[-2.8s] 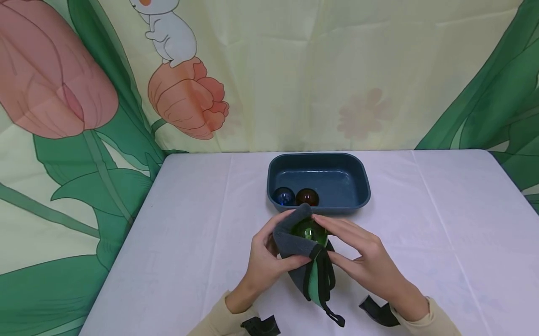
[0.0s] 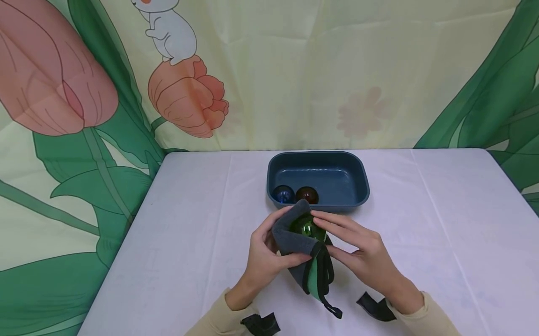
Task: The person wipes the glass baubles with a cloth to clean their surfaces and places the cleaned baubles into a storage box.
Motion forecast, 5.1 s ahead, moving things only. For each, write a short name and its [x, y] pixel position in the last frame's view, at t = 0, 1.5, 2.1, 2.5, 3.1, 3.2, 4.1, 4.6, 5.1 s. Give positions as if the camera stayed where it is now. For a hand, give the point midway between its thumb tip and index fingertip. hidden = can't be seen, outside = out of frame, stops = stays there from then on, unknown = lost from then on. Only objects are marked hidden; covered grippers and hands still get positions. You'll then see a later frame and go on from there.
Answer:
green glass bauble: [308, 228] [305, 224] [313, 227] [314, 224] [319, 216] [323, 213] [340, 184] [335, 183] [331, 189]
gray and green cleaning cloth: [302, 249] [304, 247] [304, 247] [305, 244] [302, 236] [301, 236] [310, 226] [310, 223] [300, 235]
left hand: [304, 228] [304, 226] [305, 228] [306, 225] [302, 217] [301, 218] [307, 211] [305, 215] [291, 230]
right hand: [321, 236] [319, 235] [325, 233] [325, 229] [328, 220] [331, 218] [346, 189] [339, 186] [333, 189]

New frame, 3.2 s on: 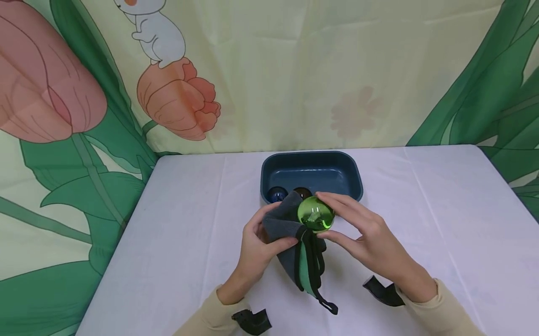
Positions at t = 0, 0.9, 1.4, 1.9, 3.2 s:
green glass bauble: [316, 215] [333, 185] [328, 183] [324, 189] hidden
gray and green cleaning cloth: [294, 238] [303, 227] [303, 225] [294, 237] hidden
left hand: [294, 220] [300, 213] [298, 217] [285, 232] unknown
right hand: [324, 219] [338, 189] [332, 186] [327, 189] unknown

